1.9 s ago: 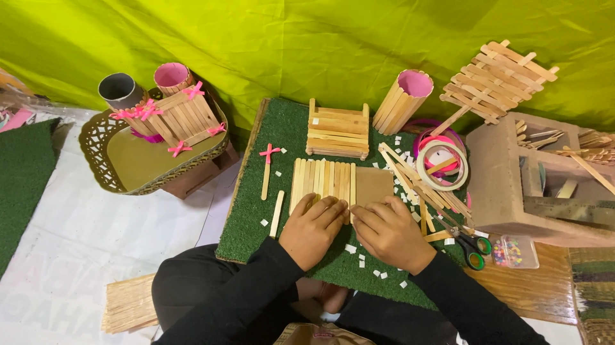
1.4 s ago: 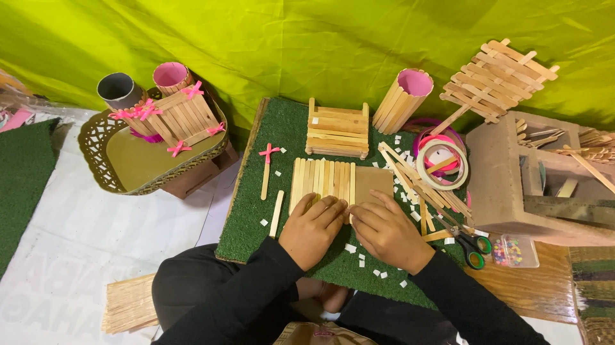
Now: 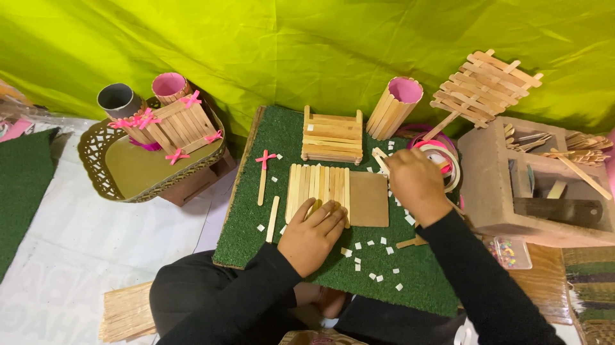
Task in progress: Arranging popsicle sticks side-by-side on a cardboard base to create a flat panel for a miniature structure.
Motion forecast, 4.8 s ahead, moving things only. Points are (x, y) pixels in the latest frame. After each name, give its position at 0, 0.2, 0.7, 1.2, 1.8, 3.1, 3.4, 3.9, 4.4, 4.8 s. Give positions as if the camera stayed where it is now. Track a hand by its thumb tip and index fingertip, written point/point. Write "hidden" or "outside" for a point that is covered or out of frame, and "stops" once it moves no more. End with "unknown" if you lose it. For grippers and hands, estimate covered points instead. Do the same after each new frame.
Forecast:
wooden popsicle stick: hidden hidden (400, 147) (356, 197) (354, 197) (352, 195) hidden hidden hidden hidden
left hand: (339, 227)/(345, 219) (339, 227)/(345, 217) (339, 225)/(345, 217) (340, 225)/(346, 215) (340, 224)/(346, 216) (341, 229)/(349, 218) (340, 234)/(350, 219) (340, 231)/(349, 217) (353, 254)/(352, 216) (348, 250)/(340, 206)
right hand: (395, 169)/(391, 169) (395, 170)/(395, 169) (403, 148)/(404, 143) (358, 191)/(358, 178) (355, 191)/(355, 177) (352, 191)/(353, 190) (349, 194)/(352, 197) (359, 190)/(337, 184) (349, 190)/(331, 179) (344, 187)/(331, 183)

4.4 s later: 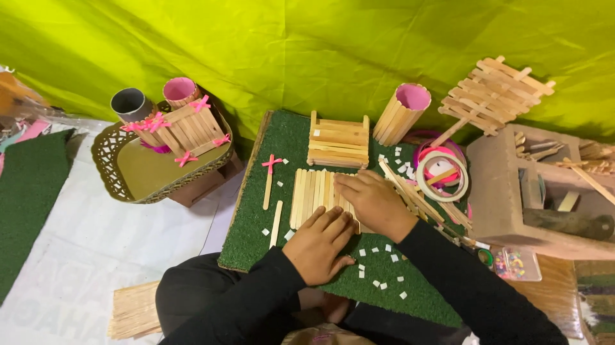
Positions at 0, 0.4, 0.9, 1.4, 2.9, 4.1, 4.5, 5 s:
left hand: (355, 262)/(355, 223) (351, 257)/(344, 212) (346, 250)/(340, 214) (331, 234)/(317, 202) (352, 247)/(358, 227) stops
right hand: (354, 196)/(335, 185) (348, 193)/(336, 189) (337, 200)/(325, 191) (340, 195)/(326, 193) (377, 206)/(381, 185) (414, 198)/(416, 202) (415, 191)/(417, 194) (435, 197)/(435, 191)

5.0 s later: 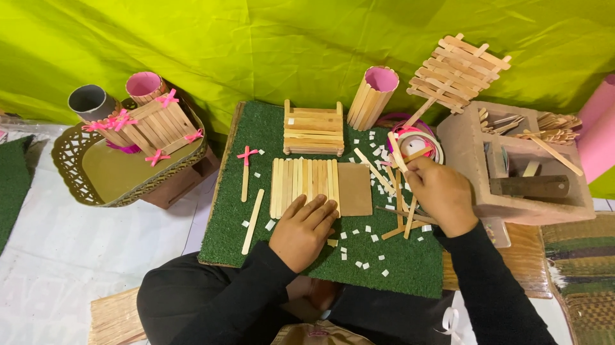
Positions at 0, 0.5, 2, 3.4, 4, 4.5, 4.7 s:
taped popsicle stick: (401, 161) (381, 186) (340, 187) stops
right hand: (410, 176)/(410, 170) (384, 181)/(383, 168) (342, 182)/(343, 169) (347, 175)/(339, 174) (383, 173)/(371, 164) (396, 176)/(402, 181) (392, 177)/(397, 179)

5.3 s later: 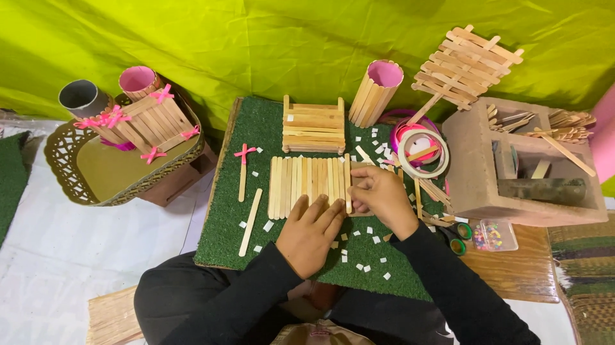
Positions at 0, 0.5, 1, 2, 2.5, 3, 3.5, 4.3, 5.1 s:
right hand: (352, 192)/(351, 175) (363, 190)/(358, 168) (420, 207)/(420, 205) (354, 206)/(356, 187) (352, 205)/(351, 186) (350, 207)/(351, 188) (351, 208)/(350, 190) (346, 182)/(344, 173) (351, 182)/(345, 174)

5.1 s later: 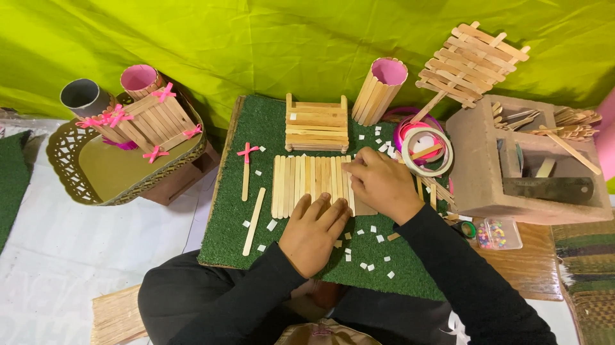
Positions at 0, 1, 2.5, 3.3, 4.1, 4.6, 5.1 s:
left hand: (334, 230)/(350, 208) (345, 241)/(353, 214) (342, 232)/(352, 205) stops
right hand: (355, 179)/(349, 172) (364, 176)/(358, 183) (434, 186)/(434, 193) (431, 185)/(431, 193) (435, 180)/(430, 193) (421, 178)/(423, 182) (361, 180)/(362, 173)

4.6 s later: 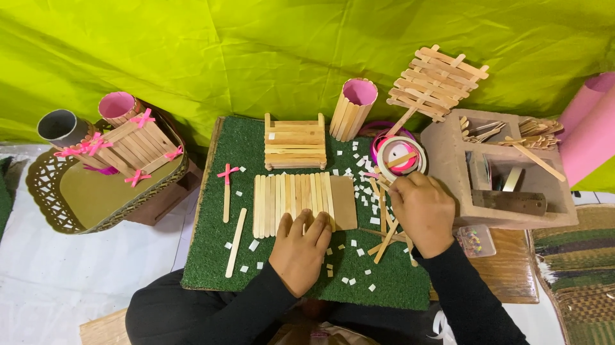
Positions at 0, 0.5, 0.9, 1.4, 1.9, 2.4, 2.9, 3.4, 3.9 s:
left hand: (318, 245)/(327, 224) (320, 242)/(329, 222) (318, 245)/(328, 224) (319, 243)/(328, 223) (323, 247)/(330, 226) (325, 243)/(335, 225) (335, 256)/(341, 225) (336, 247)/(341, 219) (334, 226)/(336, 217)
right hand: (396, 189)/(397, 194) (338, 194)/(339, 187) (334, 194)/(336, 186) (332, 193)/(335, 188) (333, 193)/(336, 193) (336, 192)/(337, 197) (340, 208)/(332, 192) (408, 197)/(410, 211) (409, 197)/(407, 197)

